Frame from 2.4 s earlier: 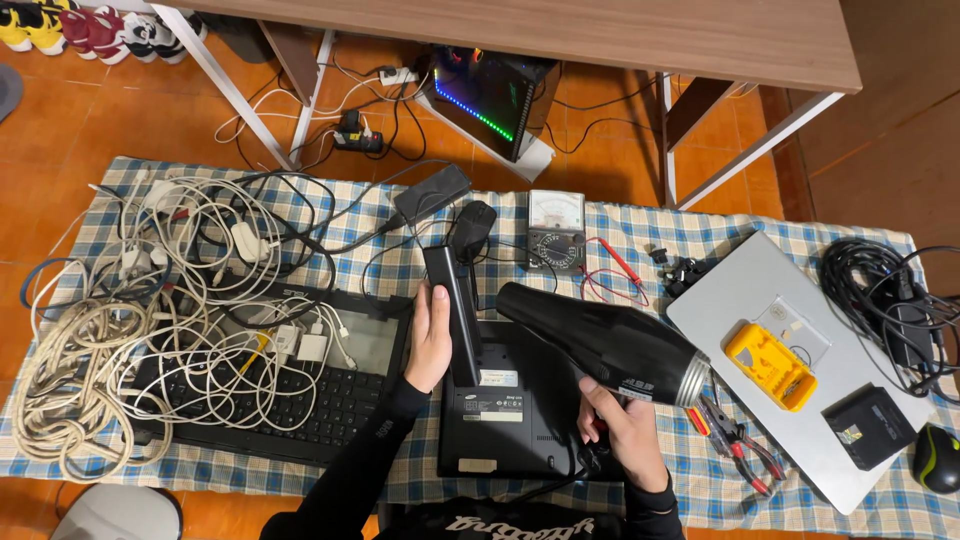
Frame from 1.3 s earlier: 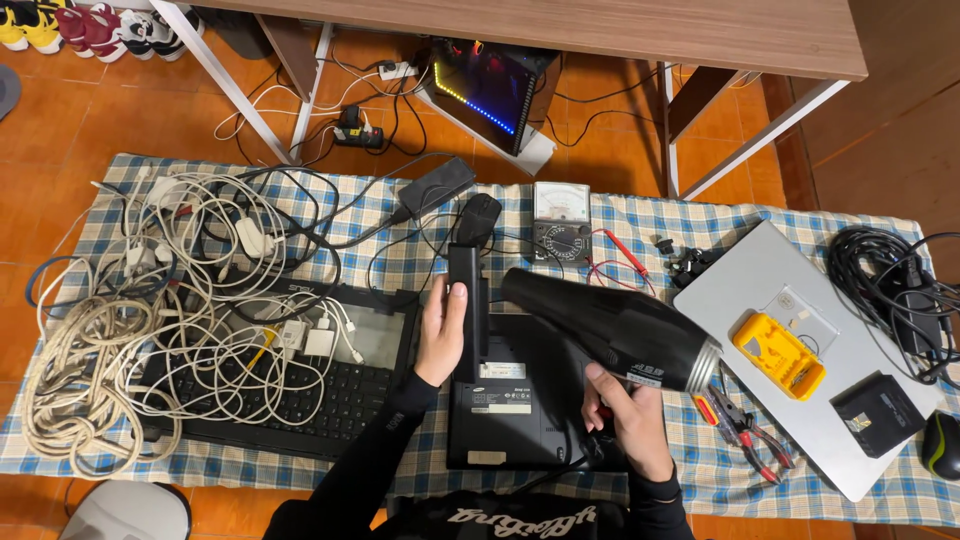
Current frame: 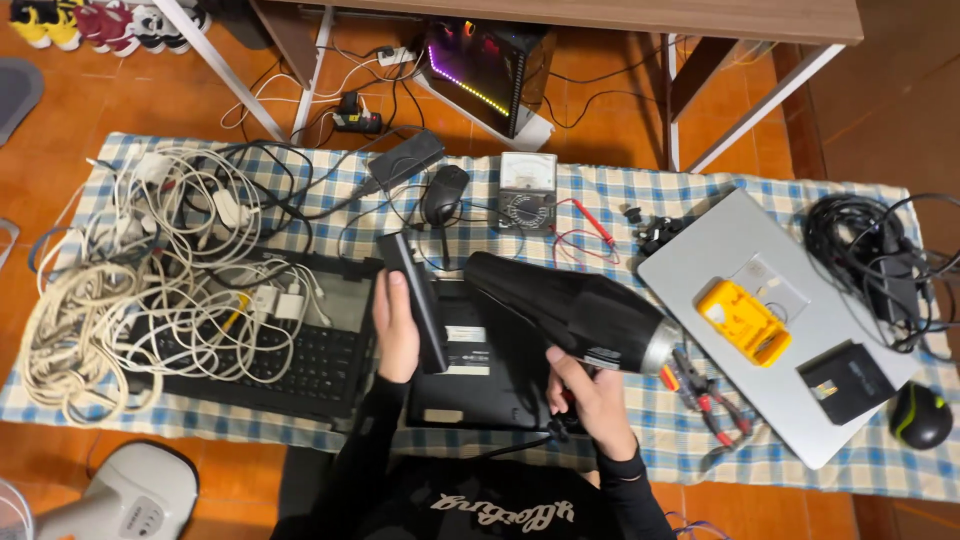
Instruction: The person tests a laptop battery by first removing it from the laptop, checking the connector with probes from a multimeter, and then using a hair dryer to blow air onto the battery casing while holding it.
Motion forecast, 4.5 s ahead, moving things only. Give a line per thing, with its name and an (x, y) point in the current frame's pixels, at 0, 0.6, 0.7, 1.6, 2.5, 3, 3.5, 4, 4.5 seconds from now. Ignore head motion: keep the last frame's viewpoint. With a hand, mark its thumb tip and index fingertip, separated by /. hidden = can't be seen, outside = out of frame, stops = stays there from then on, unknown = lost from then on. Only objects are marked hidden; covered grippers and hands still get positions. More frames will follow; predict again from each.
black laptop battery: (415, 301) (428, 341) (426, 342) (437, 281) (442, 287) (445, 288) (445, 294) (425, 266) (421, 272)
black hair dryer: (579, 312) (586, 335) (591, 335) (591, 318) (575, 314) (578, 315) (577, 315) (584, 291) (567, 290)
left hand: (394, 277)/(414, 273) (403, 326)/(389, 302) (402, 328)/(394, 302) (417, 251)/(434, 245) (428, 259)/(446, 261) (434, 261)/(452, 262) (423, 264)/(433, 251) (407, 235)/(427, 229) (405, 242)/(425, 237)
right hand: (557, 355)/(562, 381) (583, 382)/(588, 391) (589, 381)/(592, 388) (569, 360)/(575, 396) (549, 354)/(546, 373) (552, 355)/(549, 370) (552, 355)/(548, 373) (554, 334)/(555, 351) (544, 333)/(550, 368)

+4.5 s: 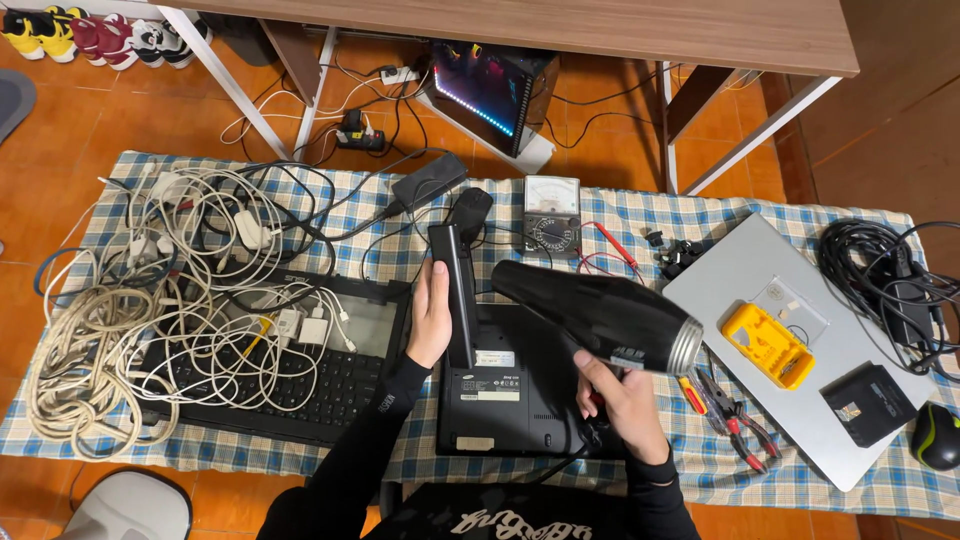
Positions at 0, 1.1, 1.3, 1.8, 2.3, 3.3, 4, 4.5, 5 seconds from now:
black laptop battery: (453, 295) (465, 297) (465, 298) (465, 298) (473, 306) (413, 284) (455, 299) (460, 306) (460, 293)
black hair dryer: (606, 314) (616, 333) (612, 333) (611, 333) (614, 324) (596, 362) (605, 328) (606, 315) (609, 323)
left hand: (439, 266)/(454, 260) (446, 267)/(459, 255) (455, 268)/(469, 262) (450, 270)/(467, 270) (469, 279)/(478, 277) (391, 284)/(374, 288) (447, 275)/(454, 263) (459, 282)/(471, 277) (439, 274)/(471, 251)
right hand: (584, 356)/(591, 391) (591, 375)/(597, 406) (590, 374)/(595, 399) (588, 373)/(595, 402) (591, 367)/(593, 392) (584, 407)/(593, 427) (584, 372)/(590, 397) (584, 360)/(584, 378) (586, 366)/(589, 387)

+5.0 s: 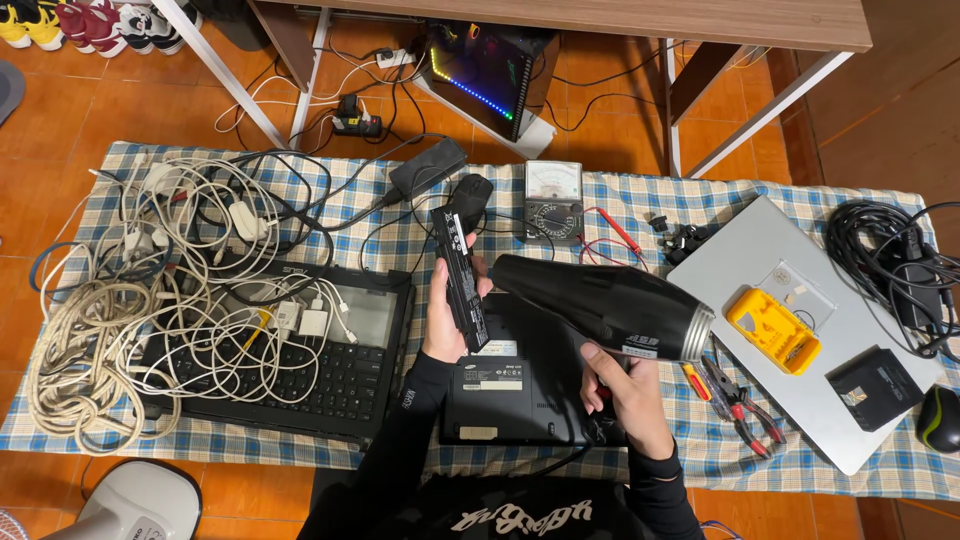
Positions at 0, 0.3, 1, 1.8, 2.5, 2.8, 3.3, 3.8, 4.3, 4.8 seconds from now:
black laptop battery: (461, 279) (465, 278) (426, 262) (151, 471) (248, 418) (363, 313) (505, 257) (512, 263) stops
black hair dryer: (612, 307) (614, 308) (604, 334) (378, 217) (325, 227) stops
left hand: (439, 260)/(471, 236) (443, 259)/(478, 235) (383, 259)/(418, 219) (84, 534)/(94, 442) (190, 453)/(219, 388) (338, 317)/(343, 283) (474, 254)/(480, 237) (489, 267)/(485, 249) stops
right hand: (588, 351)/(592, 372) (588, 351)/(595, 384) (590, 379)/(599, 403) (388, 261)/(382, 278) (340, 264)/(366, 276) (423, 389)/(407, 303) (538, 288)/(536, 269) (538, 294)/(556, 263) (536, 296)/(556, 261) (538, 293)/(564, 262)

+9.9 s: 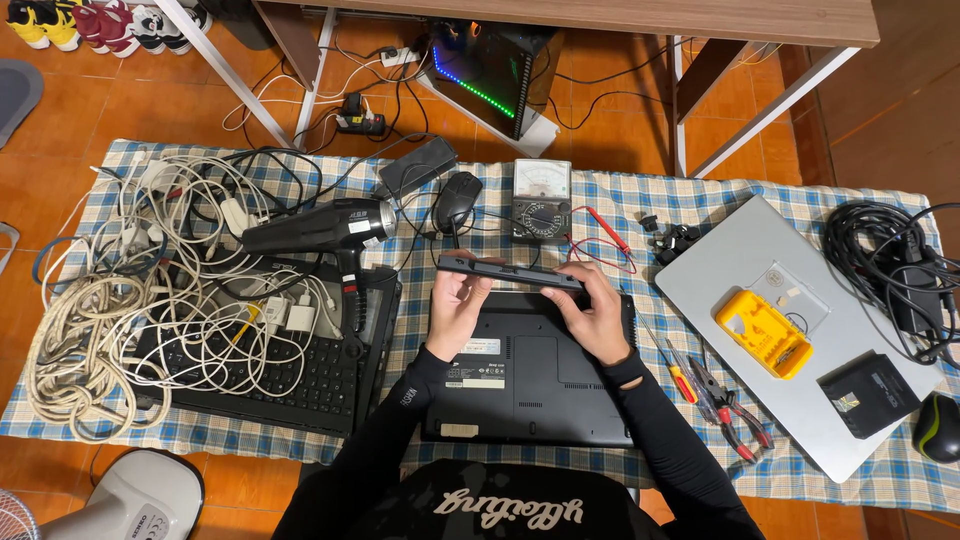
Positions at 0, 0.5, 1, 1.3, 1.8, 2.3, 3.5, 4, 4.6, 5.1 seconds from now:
black laptop battery: (510, 273) (511, 273) (510, 273) (511, 273) (510, 273) (510, 272) (511, 274) (513, 275) (519, 273) (560, 257)
left hand: (490, 276)/(478, 262) (491, 277)/(479, 262) (490, 277)/(478, 262) (491, 277)/(479, 263) (491, 277)/(479, 263) (490, 277)/(478, 264) (491, 278)/(478, 265) (491, 291)/(475, 273) (486, 280)/(469, 248) (531, 300)/(508, 244)
right hand: (545, 291)/(561, 272) (546, 291)/(561, 272) (546, 292)/(562, 272) (545, 291)/(562, 272) (546, 291)/(561, 272) (545, 291)/(560, 272) (544, 292)/(560, 272) (552, 293)/(573, 263) (556, 290)/(578, 275) (559, 278)/(579, 259)

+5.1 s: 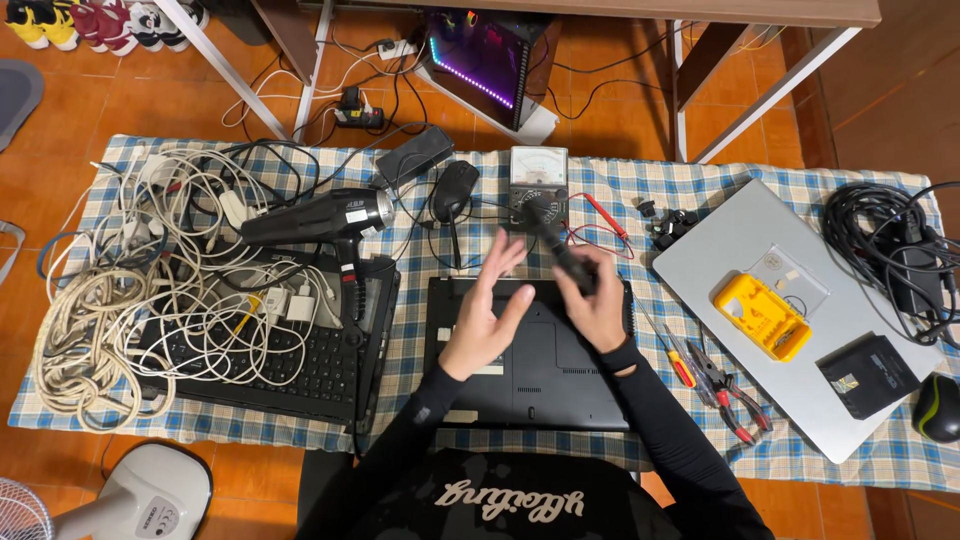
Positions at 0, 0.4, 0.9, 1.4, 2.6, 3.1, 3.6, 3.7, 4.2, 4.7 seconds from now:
black laptop battery: (558, 249) (652, 205) (653, 214) (643, 216) (619, 218) (650, 220) (631, 239) (579, 258) (356, 314) (275, 356)
left hand: (529, 292)/(505, 238) (543, 333)/(533, 301) (545, 335)/(535, 303) (546, 351)/(535, 316) (547, 354)/(536, 316) (546, 350)/(533, 311) (527, 332)/(519, 295) (523, 326)/(503, 279) (368, 325)/(346, 288) (294, 364)/(257, 339)
right hand: (558, 270)/(578, 251) (630, 244)/(641, 241) (633, 250)/(640, 245) (632, 249)/(639, 248) (612, 252)/(624, 257) (641, 250)/(657, 254) (625, 278)/(643, 282) (578, 300)/(595, 295) (455, 371)/(454, 326) (369, 339)/(317, 328)

